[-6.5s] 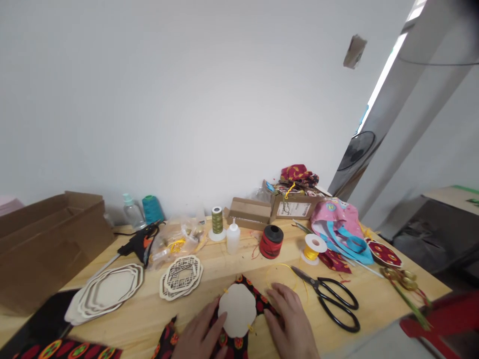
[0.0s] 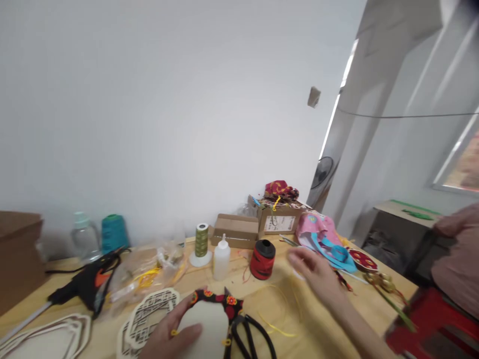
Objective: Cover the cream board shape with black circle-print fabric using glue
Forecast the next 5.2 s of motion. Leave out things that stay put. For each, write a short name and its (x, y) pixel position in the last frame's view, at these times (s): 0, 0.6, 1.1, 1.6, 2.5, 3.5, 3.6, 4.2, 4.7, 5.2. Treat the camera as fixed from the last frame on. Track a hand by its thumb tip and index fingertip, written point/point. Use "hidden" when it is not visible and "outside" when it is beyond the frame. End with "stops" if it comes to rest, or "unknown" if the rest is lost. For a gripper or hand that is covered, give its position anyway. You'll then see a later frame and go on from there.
cream board shape with yellow loops: (205, 331) (203, 331) (201, 335) (203, 333) (197, 349) (204, 350) (202, 349) (198, 349) (201, 339) (199, 333)
black circle-print fabric: (225, 304) (213, 296) (215, 301) (217, 297) (211, 306) (215, 313) (214, 311) (208, 307) outside outside
left hand: (208, 319)/(193, 294) (205, 319)/(206, 296) (191, 293)/(202, 297) (192, 297)/(200, 299) (194, 300)/(196, 307) (208, 324)/(209, 303) (207, 321)/(207, 301) (200, 306)/(199, 310) (196, 297)/(200, 305) (191, 295)/(196, 302)
right hand: (289, 259)/(286, 254) (222, 289)/(213, 301) (211, 321)/(215, 301) (216, 310)/(222, 290) (211, 328)/(218, 293) (242, 283)/(240, 297) (258, 273)/(255, 294) (213, 325)/(222, 335) (220, 310)/(229, 322) (214, 303)/(225, 315)

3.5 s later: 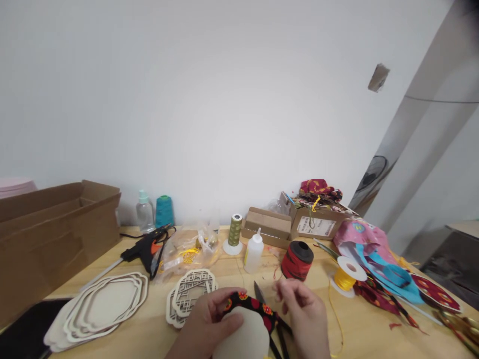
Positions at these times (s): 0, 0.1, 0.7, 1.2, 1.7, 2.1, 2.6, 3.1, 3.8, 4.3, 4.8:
cream board shape with yellow loops: (243, 337) (241, 335) (236, 332) (239, 324) (237, 318) (237, 319) (239, 325) (240, 320) (243, 323) (243, 324) (246, 317)
black circle-print fabric: (253, 304) (252, 301) (244, 295) (208, 343) (220, 354) (216, 350) (216, 350) (231, 356) (216, 350) (214, 351) (228, 351)
left hand: (248, 313)/(246, 291) (246, 310)/(244, 289) (239, 292)/(237, 296) (235, 283)/(237, 291) (231, 280)/(234, 287) (230, 281)/(238, 286) (241, 306)/(241, 288) (240, 302)/(237, 275) (238, 301)/(234, 270) (241, 303)/(238, 273) (242, 315)/(241, 276)
right hand: (281, 281)/(277, 295) (299, 275)/(293, 296) (249, 314)/(257, 326) (258, 302)/(265, 316) (252, 293)/(262, 308) (251, 297)/(260, 313) (252, 303)/(266, 316) (245, 297)/(246, 311) (249, 300)/(250, 285) (250, 296)/(247, 301) (254, 287)/(254, 287)

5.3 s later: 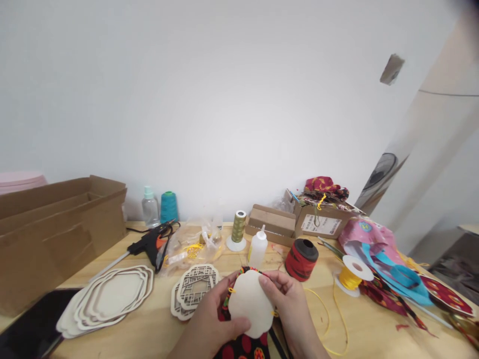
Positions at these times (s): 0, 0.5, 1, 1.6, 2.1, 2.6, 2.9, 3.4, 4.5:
cream board shape with yellow loops: (251, 303) (252, 300) (244, 314) (236, 311) (240, 311) (238, 312) (238, 313) (237, 305) (238, 293)
black circle-print fabric: (243, 347) (242, 347) (236, 358) (236, 354) (233, 354) outside outside (231, 356) (225, 354)
black scissors: (277, 341) (277, 341) (277, 341) (277, 341) (277, 341) (277, 341) (277, 341) (275, 331) (324, 347)
left hand: (252, 320)/(245, 271) (250, 311)/(242, 268) (252, 301)/(253, 297) (242, 295)/(241, 284) (249, 299)/(246, 285) (239, 286)/(245, 286) (248, 309)/(247, 289) (243, 301)/(244, 284) (245, 293)/(248, 269)
right hand: (260, 275)/(258, 278) (262, 274)/(259, 278) (250, 283)/(250, 287) (262, 281)/(258, 279) (271, 268)/(266, 271) (251, 294)/(256, 278) (249, 294)/(253, 277) outside/(284, 334) outside/(302, 334)

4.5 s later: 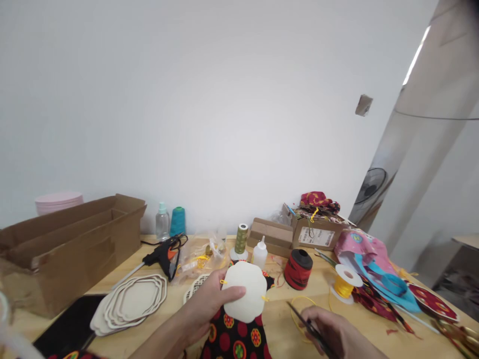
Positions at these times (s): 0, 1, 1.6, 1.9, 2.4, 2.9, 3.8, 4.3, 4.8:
cream board shape with yellow loops: (245, 291) (245, 289) (246, 288) (250, 289) (253, 287) (252, 286) (254, 291) (240, 279) (243, 312)
black circle-print fabric: (237, 338) (233, 340) (232, 341) (234, 342) (234, 341) (231, 341) (229, 343) (272, 337) (272, 337)
small black circle-print fabric piece: hidden hidden hidden hidden hidden hidden hidden (245, 300) (261, 302)
black scissors: (313, 330) (281, 334) (280, 333) (268, 332) (270, 333) (270, 340) (258, 334) (294, 328) (318, 321)
left hand: (251, 289)/(252, 272) (250, 286)/(252, 270) (252, 286)/(253, 269) (257, 286)/(258, 270) (260, 285)/(260, 270) (258, 285)/(258, 269) (259, 292)/(259, 279) (246, 276)/(248, 262) (248, 306)/(248, 293)
right hand: outside/(298, 326) outside/(288, 341) outside/(277, 328) outside/(261, 323) outside/(281, 354) outside/(270, 344) outside/(246, 334) (309, 345)/(295, 334) (332, 331)/(310, 304)

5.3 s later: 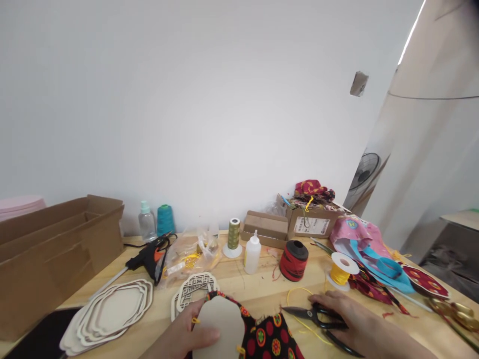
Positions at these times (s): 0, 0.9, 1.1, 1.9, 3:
cream board shape with yellow loops: (219, 329) (227, 307) (226, 311) (228, 324) (246, 353)
small black circle-print fabric piece: (236, 307) (206, 298) (203, 302) (206, 313) (226, 331)
left hand: (223, 331)/(227, 303) (225, 300)/(230, 289) (225, 302)/(231, 292) (226, 319)/(229, 292) (213, 298)/(203, 335)
right hand: (335, 325)/(312, 298) (235, 295)/(244, 299) (234, 298)/(236, 290) (236, 305)/(236, 295) (259, 330)/(258, 313)

